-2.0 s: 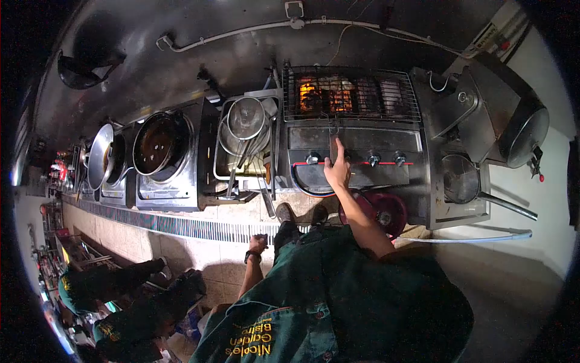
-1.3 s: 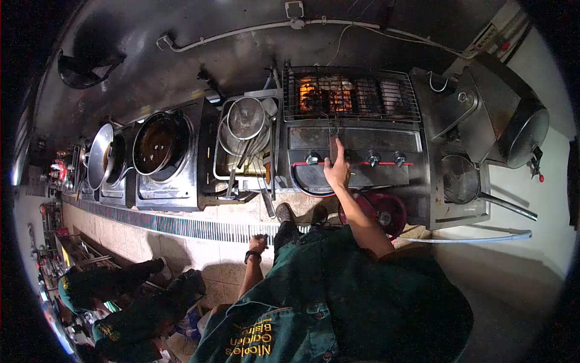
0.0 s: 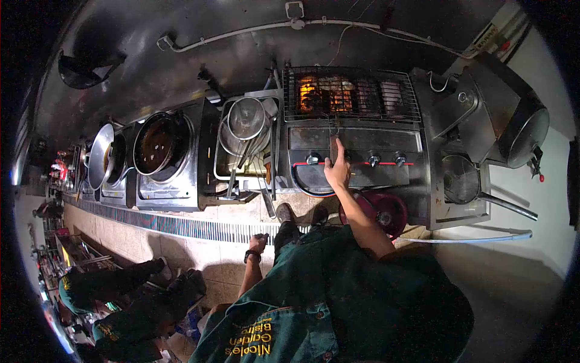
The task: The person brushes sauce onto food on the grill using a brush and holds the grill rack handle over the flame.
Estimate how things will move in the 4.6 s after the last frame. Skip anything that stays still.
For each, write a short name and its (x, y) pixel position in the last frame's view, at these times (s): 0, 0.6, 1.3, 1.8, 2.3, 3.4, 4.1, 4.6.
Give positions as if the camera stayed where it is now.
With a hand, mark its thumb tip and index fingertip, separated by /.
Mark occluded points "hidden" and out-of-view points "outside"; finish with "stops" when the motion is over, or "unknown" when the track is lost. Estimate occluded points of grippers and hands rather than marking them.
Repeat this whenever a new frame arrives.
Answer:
wire grill basket with wooden handle: (331, 93) (331, 92) (331, 92) (331, 92) (331, 93) (316, 68) (338, 66) (337, 74)
right hand: (329, 160)/(341, 140) (329, 160)/(341, 140) (329, 160)/(341, 140) (329, 160)/(341, 140) (330, 159)/(342, 140) (343, 146)/(336, 147) (350, 145)/(349, 151) (355, 147)/(368, 144)

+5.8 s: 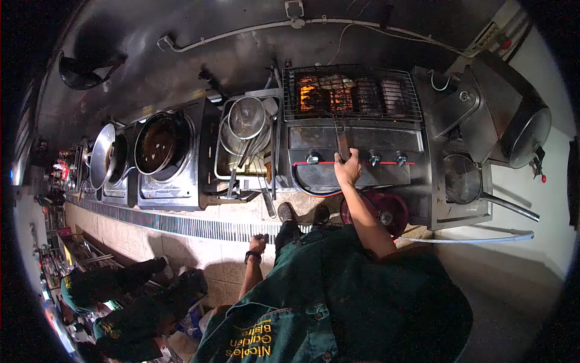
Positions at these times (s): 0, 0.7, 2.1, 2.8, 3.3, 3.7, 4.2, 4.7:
wire grill basket with wooden handle: (333, 91) (333, 90) (335, 59) (329, 88) (332, 88) (335, 94) (335, 94) hidden
left hand: (267, 236)/(267, 242) (267, 235)/(267, 240) (266, 234)/(267, 239) (266, 234)/(266, 239) (269, 238)/(269, 243) (270, 246)/(271, 251) (257, 279)/(262, 282) (294, 342)/(299, 341)
right hand: (338, 155)/(352, 150) (339, 155)/(351, 150) (347, 138)/(345, 140) (343, 143)/(336, 146) (346, 144)/(334, 150) (361, 162)/(343, 177) (313, 221)/(316, 224) (257, 275)/(258, 273)

